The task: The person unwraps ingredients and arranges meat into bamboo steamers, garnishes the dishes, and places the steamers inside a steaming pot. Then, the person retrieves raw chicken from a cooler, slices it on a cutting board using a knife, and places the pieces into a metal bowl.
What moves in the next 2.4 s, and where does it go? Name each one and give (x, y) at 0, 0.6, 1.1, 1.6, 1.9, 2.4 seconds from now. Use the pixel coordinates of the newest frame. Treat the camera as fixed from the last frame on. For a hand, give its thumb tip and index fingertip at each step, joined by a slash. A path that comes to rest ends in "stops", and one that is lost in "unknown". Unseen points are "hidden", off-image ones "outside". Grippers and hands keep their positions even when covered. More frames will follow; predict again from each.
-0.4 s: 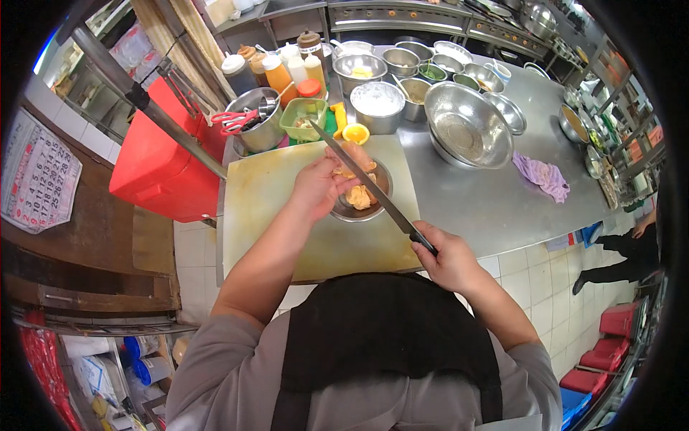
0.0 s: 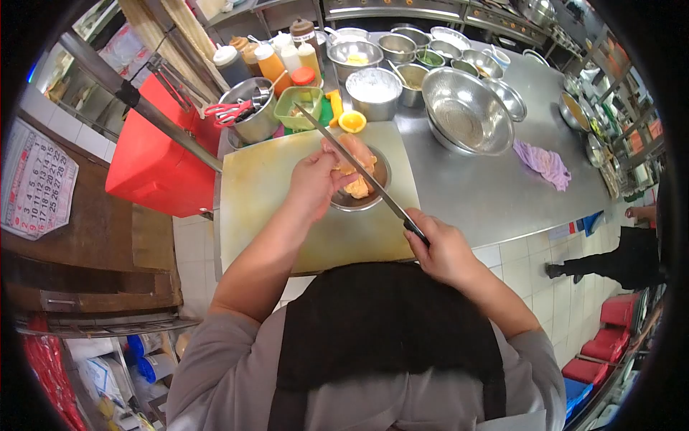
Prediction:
long black-handled knife: (368, 178) (404, 154) (410, 171) (412, 169) (405, 175) (398, 182)
pink raw chicken piece: (351, 152) (353, 162) (385, 174) (385, 174) (385, 174) hidden
raw chicken piece with yellow skin: (357, 187) (357, 187) (361, 176) (357, 164) (354, 165) (353, 184)
left hand: (334, 151)/(345, 148) (329, 143)/(330, 140) (360, 186)/(350, 168) (352, 159)/(352, 160) (337, 169)/(346, 156) (348, 182)/(360, 167)
right hand: (410, 235)/(408, 212) (434, 222)/(436, 202) (440, 236)/(442, 214) (442, 238)/(442, 218) (435, 241)/(437, 221) (426, 250)/(429, 229)

